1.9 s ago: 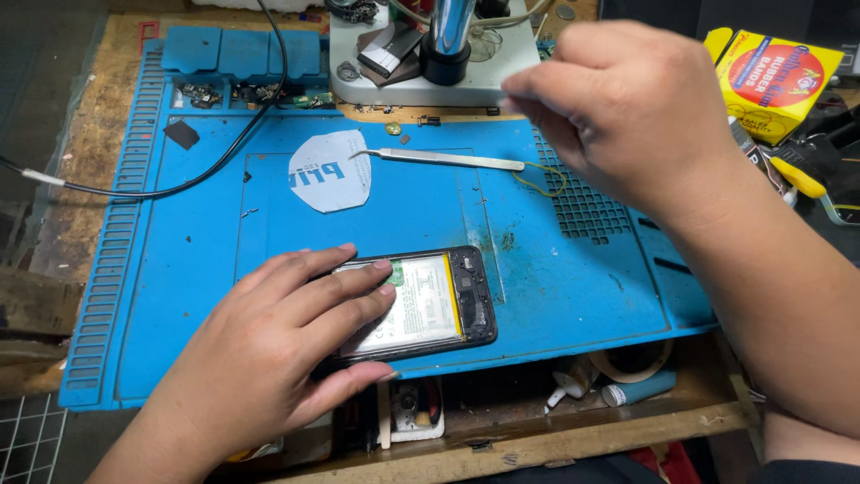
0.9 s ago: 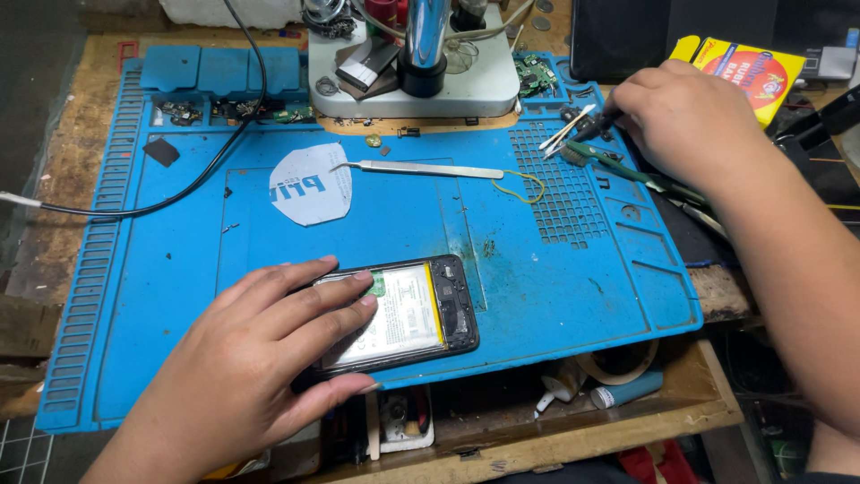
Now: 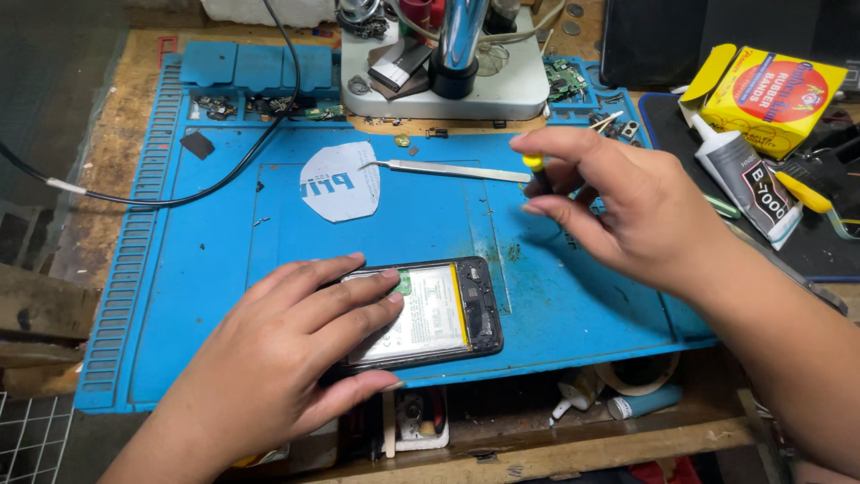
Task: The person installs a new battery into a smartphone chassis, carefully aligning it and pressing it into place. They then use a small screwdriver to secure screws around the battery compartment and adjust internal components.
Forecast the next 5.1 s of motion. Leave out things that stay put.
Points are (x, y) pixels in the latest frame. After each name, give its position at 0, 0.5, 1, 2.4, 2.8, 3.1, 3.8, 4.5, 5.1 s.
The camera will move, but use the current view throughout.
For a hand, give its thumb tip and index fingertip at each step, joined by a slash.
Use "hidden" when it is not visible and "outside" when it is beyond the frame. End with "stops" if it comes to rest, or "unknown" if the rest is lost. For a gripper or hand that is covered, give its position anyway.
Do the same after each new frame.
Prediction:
small black screwdriver with yellow cap: (539, 181) (490, 85) (488, 75) (536, 178) (512, 188) (506, 198) (502, 202) (507, 202) (509, 202)
left hand: (392, 380)/(393, 303) (390, 385)/(391, 306) (389, 381)/(389, 301) (457, 379)/(430, 295) (465, 353)/(427, 266) (462, 356)/(428, 268) (464, 355)/(432, 265) (466, 355)/(449, 264) (468, 355)/(448, 266)
right hand: (534, 207)/(522, 143) (448, 95)/(452, 85) (460, 88)/(463, 80) (558, 135)/(554, 130) (524, 153)/(530, 147) (515, 164)/(522, 160) (508, 170)/(515, 169) (515, 168)/(524, 168) (515, 175)/(528, 162)

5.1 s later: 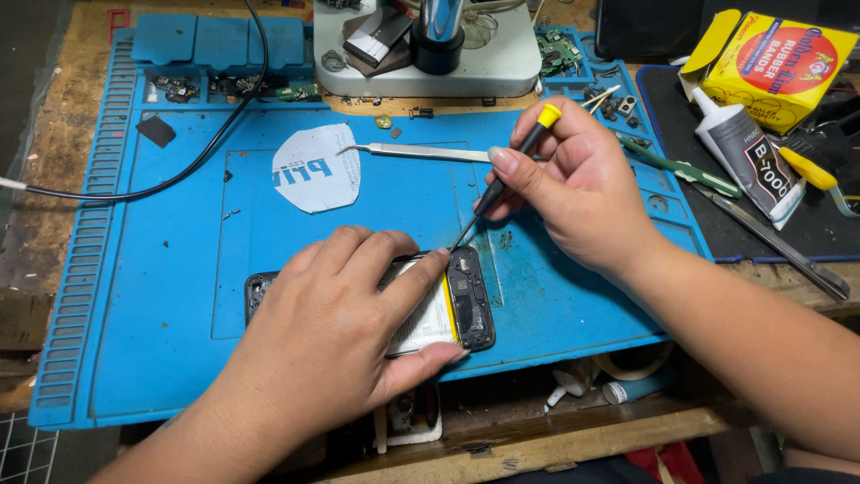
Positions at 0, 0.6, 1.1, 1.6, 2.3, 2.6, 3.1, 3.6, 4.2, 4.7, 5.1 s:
small black screwdriver with yellow cap: (497, 187) (458, 225) (454, 215) (468, 212) (482, 215) (473, 207) (458, 219) (394, 48) (377, 81) (434, 47) (560, 162)
left hand: (457, 353)/(433, 258) (455, 350)/(428, 261) (452, 350)/(426, 262) (452, 353)/(425, 264) (453, 354)/(428, 265) (453, 356)/(428, 265) (445, 357)/(428, 263) (453, 350)/(378, 213) (454, 356)/(379, 205) (457, 351)/(371, 210) (451, 353)/(420, 240)
right hand: (503, 158)/(516, 143) (481, 258)/(433, 204) (456, 256)/(425, 182) (448, 257)/(456, 152) (453, 255)/(479, 158) (472, 227)/(458, 165) (452, 247)/(423, 173) (381, 73)/outside (367, 101)/(378, 43) (415, 66)/outside (551, 171)/(597, 105)

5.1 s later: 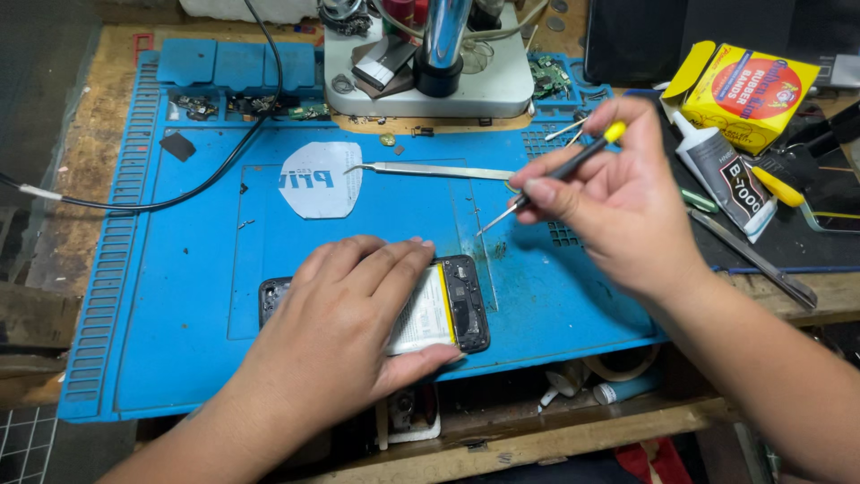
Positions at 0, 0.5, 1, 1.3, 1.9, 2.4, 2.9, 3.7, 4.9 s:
small black screwdriver with yellow cap: (551, 176) (538, 205) (534, 207) (536, 209) (486, 219) (493, 211) (491, 245) (490, 231) (493, 234)
left hand: (450, 352)/(422, 247) (447, 355)/(425, 258) stops
right hand: (543, 184)/(584, 125) (531, 214)/(561, 164) (529, 216)/(558, 164) (524, 221)/(561, 166) (464, 266)/(474, 176) (487, 240)/(492, 161) (493, 235)/(496, 219) (468, 256)/(460, 208) (502, 260)/(490, 207)

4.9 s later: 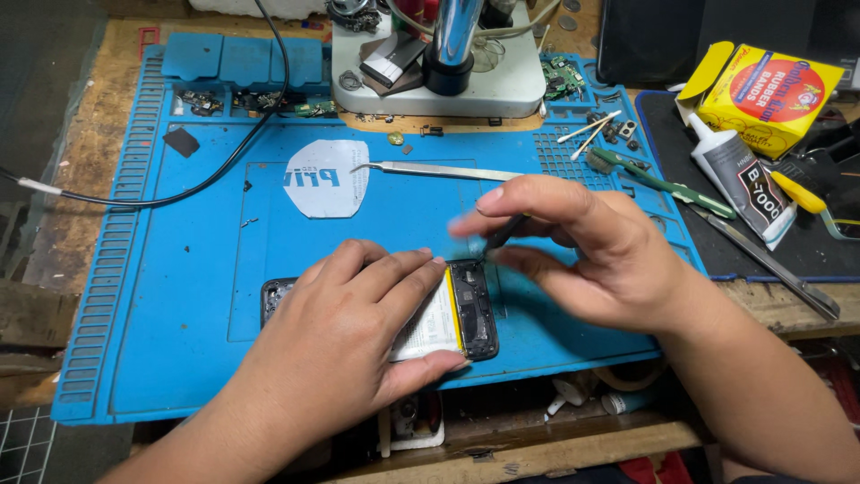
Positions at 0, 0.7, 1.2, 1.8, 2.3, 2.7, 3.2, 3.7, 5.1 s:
small black screwdriver with yellow cap: (501, 234) (517, 121) (434, 83) (432, 86) (438, 82) (448, 81) (518, 118) (503, 224) (520, 281)
left hand: (455, 361)/(433, 261) (451, 363)/(429, 263) (453, 362)/(430, 262) (454, 364)/(430, 263) (456, 363)/(430, 263) (455, 366)/(432, 267) (434, 317)/(406, 223) (428, 313)/(432, 280) (423, 315)/(407, 304)
right hand: (509, 261)/(498, 207) (487, 144)/(523, 58) (426, 94)/(441, 53) (424, 95)/(439, 61) (424, 98)/(443, 60) (436, 98)/(464, 44) (515, 137)/(549, 57) (503, 244)/(535, 177) (499, 305)/(570, 254)

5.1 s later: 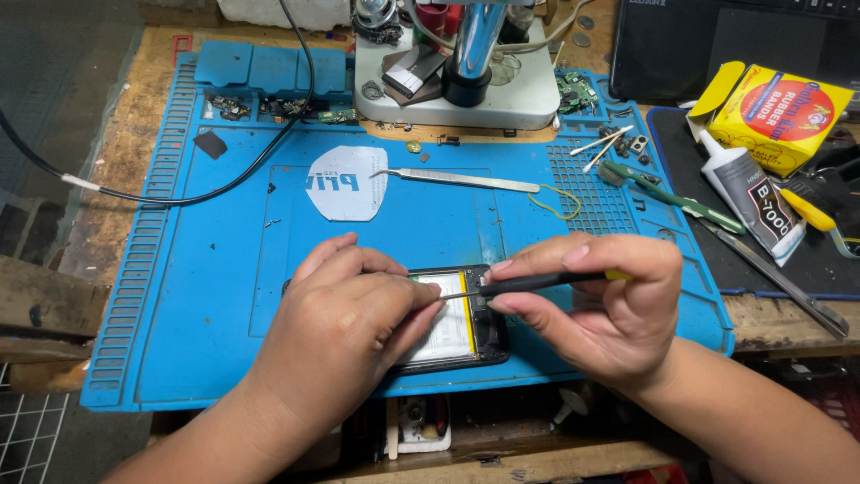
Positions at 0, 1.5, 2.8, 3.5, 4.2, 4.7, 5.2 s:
small black screwdriver with yellow cap: (531, 282) (514, 257) hidden (522, 233) (504, 249) (435, 95) (423, 101)
left hand: (437, 314)/(422, 303) (452, 358)/(439, 288) stops
right hand: (510, 306)/(580, 257) (519, 285)/(517, 223) (492, 291)/(472, 271) (501, 272)/(533, 195) (503, 272)/(503, 213) (422, 105)/(457, 64) (415, 111)/(433, 76)

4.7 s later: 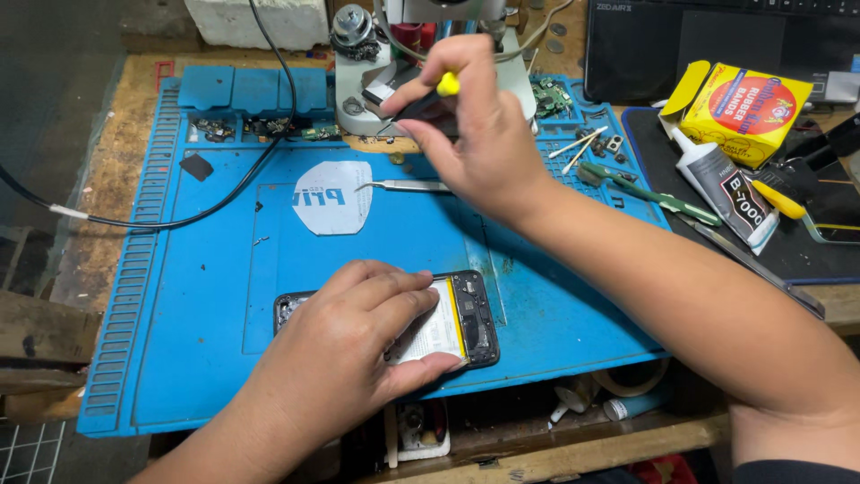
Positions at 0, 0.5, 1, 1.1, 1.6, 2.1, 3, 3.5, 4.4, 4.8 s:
small black screwdriver with yellow cap: (417, 106) (406, 112) (463, 92) (496, 107) (511, 223) (513, 226) (521, 231) (522, 229) (589, 259) (562, 269)
left hand: (449, 361)/(431, 294) (449, 363)/(432, 292) (447, 364)/(431, 295) (447, 357)/(428, 296) (407, 284)/(409, 243) (437, 268)/(432, 245) (439, 272)/(421, 261) (439, 272)/(421, 259) (440, 280)/(420, 279) (440, 281)/(418, 283)
right hand: (405, 116)/(435, 77) (399, 123)/(414, 89) (445, 104)/(497, 56) (476, 118)/(525, 71) (506, 236)/(550, 197) (506, 239)/(554, 205) (511, 247)/(563, 209) (513, 245)/(566, 207) (571, 274)/(643, 229) (551, 286)/(603, 246)

